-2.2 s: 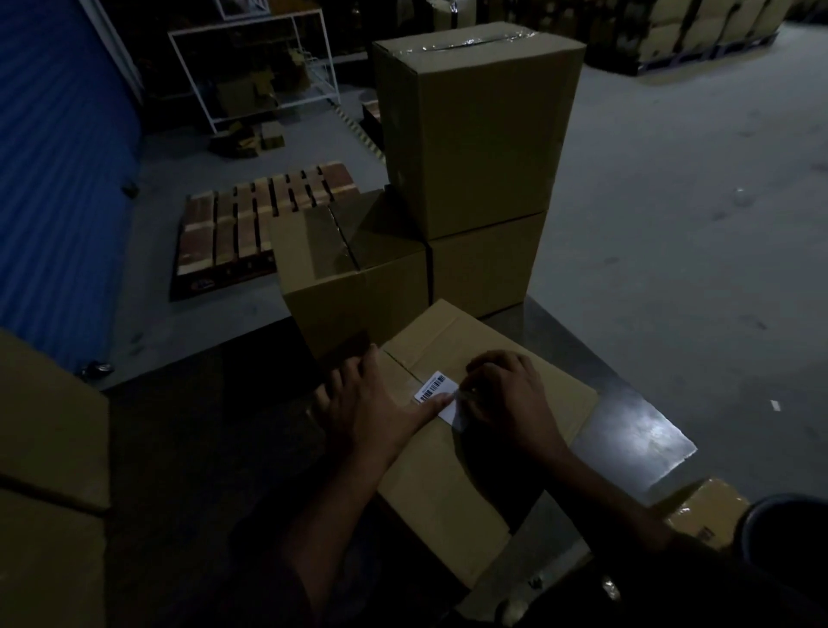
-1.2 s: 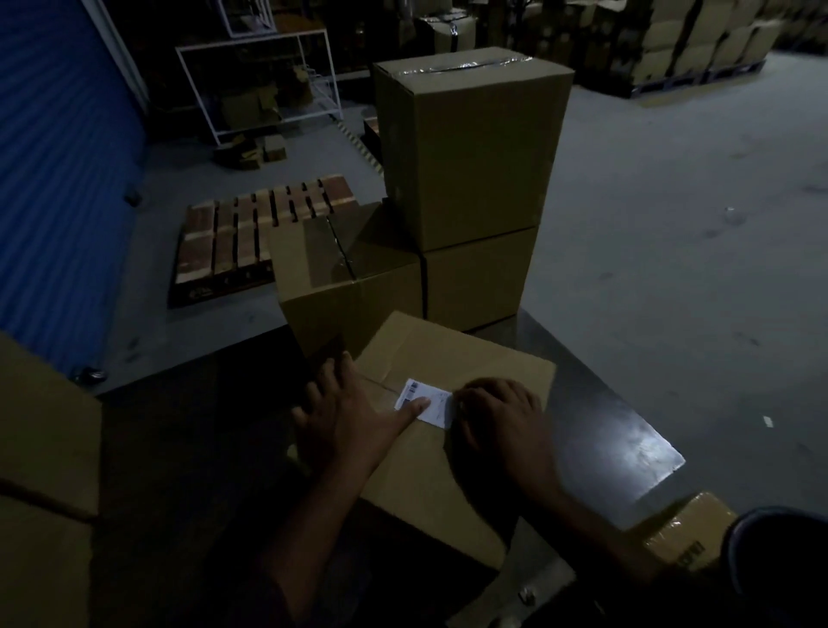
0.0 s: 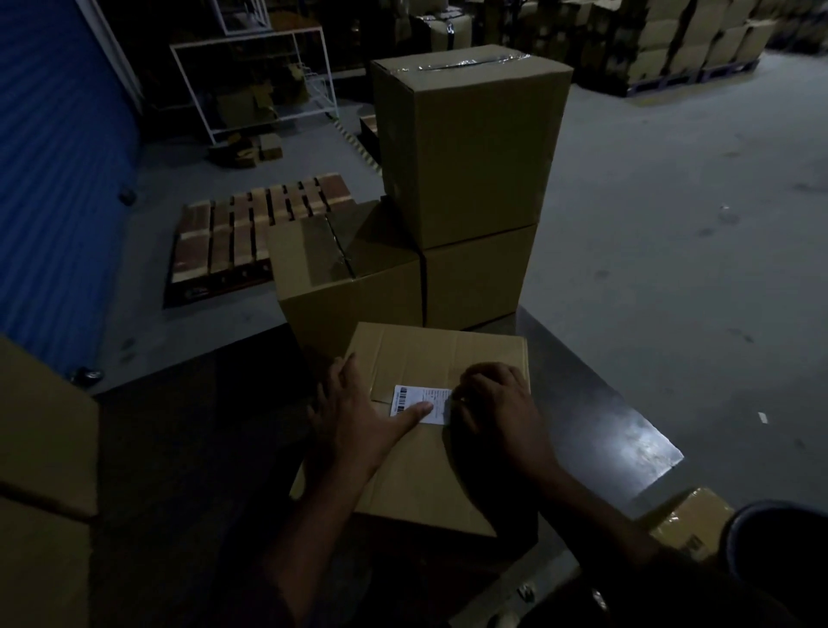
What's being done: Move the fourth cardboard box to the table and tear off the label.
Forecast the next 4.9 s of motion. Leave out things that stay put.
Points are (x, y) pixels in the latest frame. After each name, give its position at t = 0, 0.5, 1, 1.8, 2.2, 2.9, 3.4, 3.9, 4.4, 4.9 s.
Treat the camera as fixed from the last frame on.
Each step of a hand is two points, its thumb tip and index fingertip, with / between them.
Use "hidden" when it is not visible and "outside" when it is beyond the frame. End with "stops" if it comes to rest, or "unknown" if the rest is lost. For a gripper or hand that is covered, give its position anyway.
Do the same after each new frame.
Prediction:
brown cardboard box: (427, 438) (424, 436) (433, 431) (446, 433) (436, 444) (433, 450) stops
white barcode label: (422, 404) (421, 404) (428, 398) (429, 401) (425, 416) (425, 421) (425, 422) (420, 421) stops
left hand: (432, 396)/(351, 346) (428, 394)/(348, 346) (414, 412)/(341, 374) (428, 390)/(377, 317) (423, 407)/(355, 338) (420, 412)/(345, 353) (420, 412)/(345, 353) (418, 410)/(340, 357) (421, 414)/(342, 357) (420, 417)/(343, 358)
right hand: (454, 398)/(456, 383) (452, 421)/(459, 389) (467, 398)/(457, 370) (451, 397)/(456, 379) (447, 407)/(449, 393) (449, 417)/(454, 405) (451, 417)/(457, 409) (440, 415)/(447, 400) (441, 403)/(441, 383) (436, 396)/(432, 377)

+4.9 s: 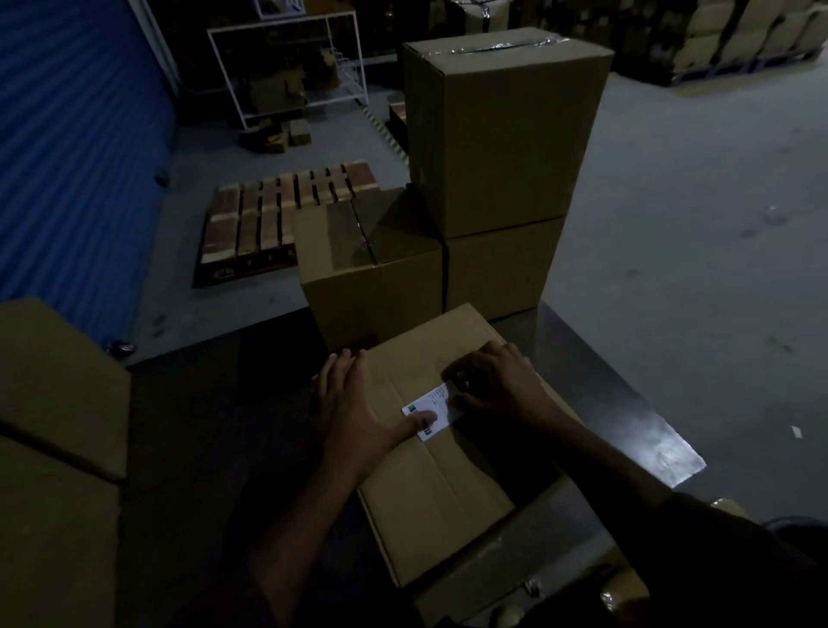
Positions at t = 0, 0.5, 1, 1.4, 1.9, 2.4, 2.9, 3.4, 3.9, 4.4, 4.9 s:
brown cardboard box: (449, 440) (449, 441) (449, 441) (449, 440) (450, 440) (450, 441) (451, 443) (436, 440) (430, 430) stops
white barcode label: (431, 412) (434, 410) (435, 408) (435, 409) (435, 409) (436, 410) (436, 407) (480, 403) (664, 514) outside hidden
left hand: (434, 405)/(361, 343) (434, 405)/(360, 342) (436, 405)/(361, 342) (434, 405)/(361, 343) (436, 404)/(361, 343) (435, 404)/(360, 341) (394, 377)/(361, 345) (400, 386)/(383, 359) (623, 473)/(624, 425) outside (827, 592)/(801, 535)
right hand: (452, 386)/(448, 367) (455, 380)/(451, 367) (459, 361)/(450, 365) (460, 364)/(453, 368) (457, 368)/(450, 368) (454, 377)/(451, 370) (459, 384)/(456, 374) (510, 397)/(517, 374) (716, 535)/(718, 524) outside outside

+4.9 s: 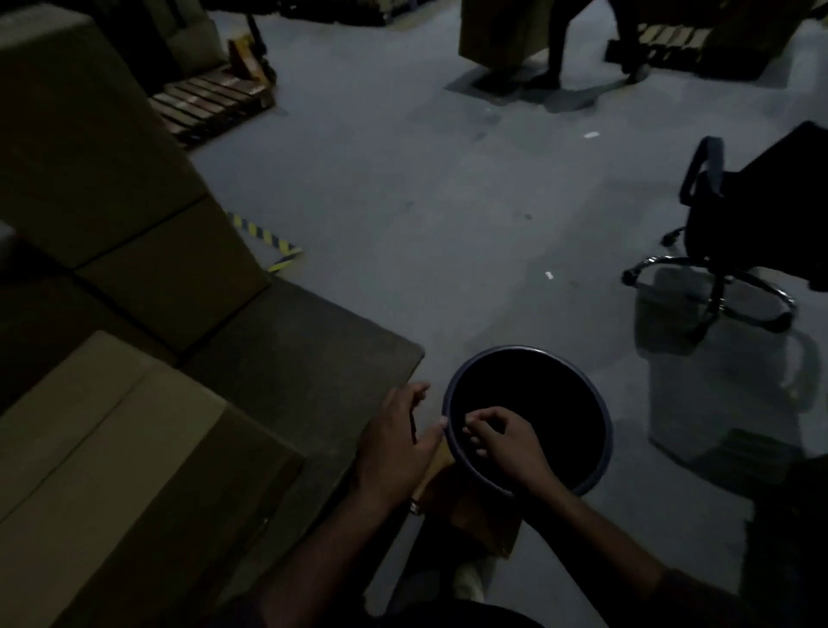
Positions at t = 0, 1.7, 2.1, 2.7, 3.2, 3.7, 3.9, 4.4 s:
brown cardboard box: (123, 492) (204, 438) (85, 437) outside outside outside outside (22, 262)
left hand: (443, 411)/(427, 378) (34, 506)/outside unknown
right hand: (470, 415)/(466, 418) (158, 405)/(187, 374) unknown

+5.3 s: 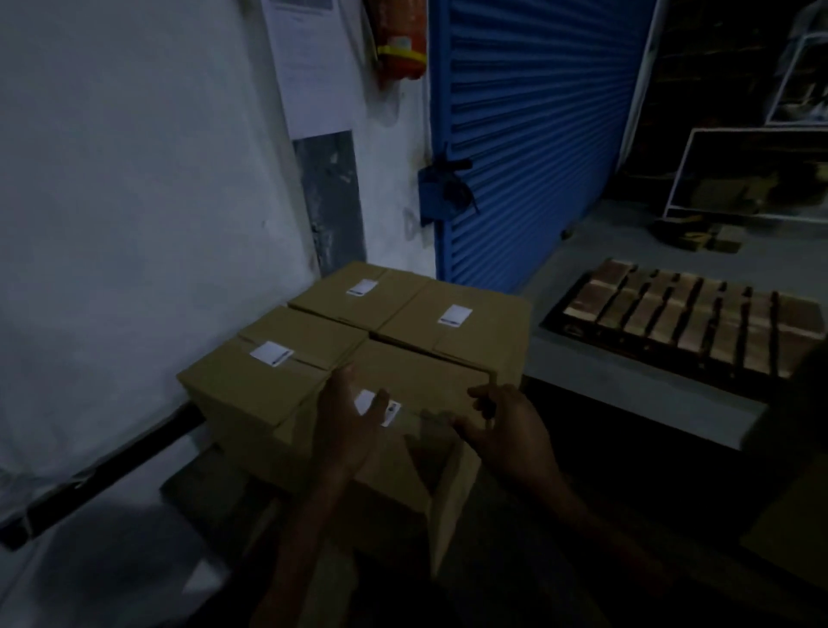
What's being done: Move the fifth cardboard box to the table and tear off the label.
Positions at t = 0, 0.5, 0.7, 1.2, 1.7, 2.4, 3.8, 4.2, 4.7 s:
brown cardboard box: (388, 434) (381, 417) (388, 428) (503, 518) outside outside outside outside outside
left hand: (387, 384)/(359, 359) (364, 414)/(333, 388) (362, 404)/(338, 395) (466, 451)/(441, 444) outside/(810, 621) outside outside outside outside
right hand: (450, 412)/(470, 387) (432, 439)/(475, 404) (444, 437)/(499, 411) (597, 532)/(635, 526) outside outside outside outside outside

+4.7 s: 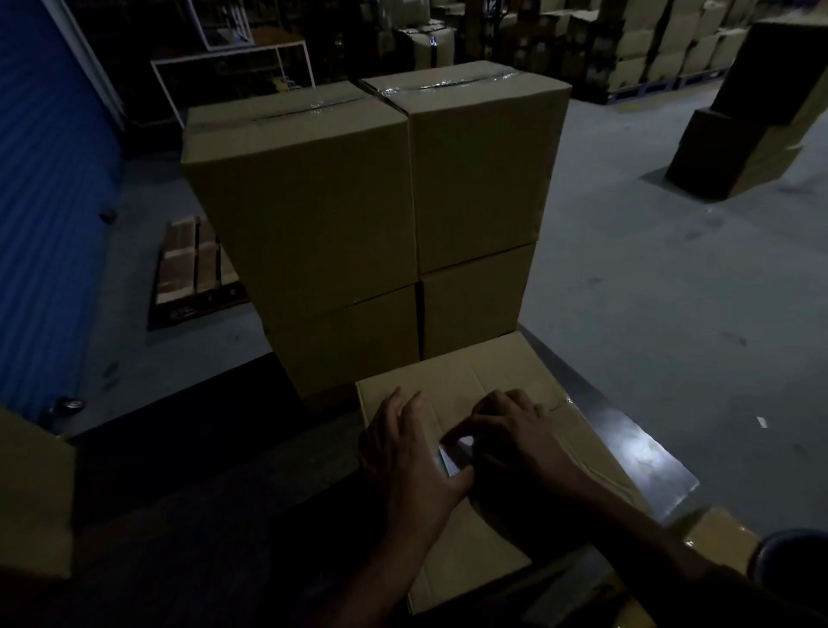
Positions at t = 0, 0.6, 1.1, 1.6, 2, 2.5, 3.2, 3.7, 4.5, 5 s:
brown cardboard box: (483, 470) (485, 470) (485, 471) (483, 470) (483, 470) (488, 470) (480, 487) stops
left hand: (479, 442)/(420, 386) (481, 452)/(421, 388) (488, 453)/(420, 385) (486, 454)/(421, 388) (485, 451)/(421, 391) (478, 429)/(421, 345) (486, 457)/(398, 391) (491, 459)/(407, 394) stops
right hand: (465, 440)/(449, 431) (470, 427)/(466, 431) (483, 430)/(484, 431) (488, 424)/(483, 421) (493, 433)/(493, 424) (507, 471)/(511, 456) (490, 444)/(492, 433) (490, 448)/(492, 436) (502, 456)/(512, 443) (512, 454)/(522, 447)

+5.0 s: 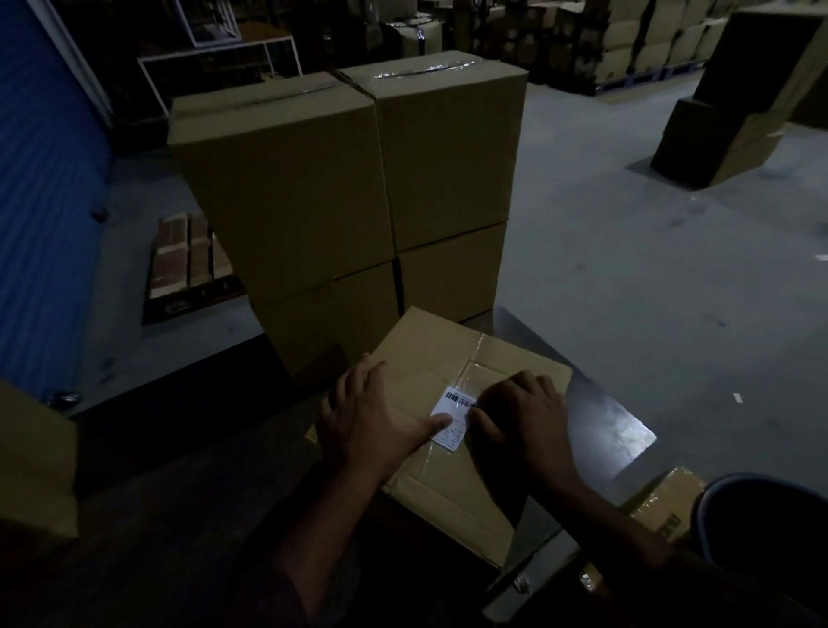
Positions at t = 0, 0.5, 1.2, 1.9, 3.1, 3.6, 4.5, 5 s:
brown cardboard box: (441, 433) (427, 423) (433, 435) (433, 436) (424, 449) (424, 451) (411, 454) (409, 455)
left hand: (452, 407)/(381, 353) (399, 399)/(340, 372) (442, 396)/(370, 348) (437, 381)/(374, 326) (432, 396)/(349, 359) (428, 396)/(350, 358) (425, 394)/(333, 351) (417, 392)/(344, 360)
right hand: (473, 403)/(484, 399) (462, 402)/(466, 379) (447, 396)/(454, 381) (453, 399)/(459, 383) (431, 403)/(434, 383) (441, 406)/(445, 390) (438, 416)/(435, 392) (438, 411)/(442, 393)

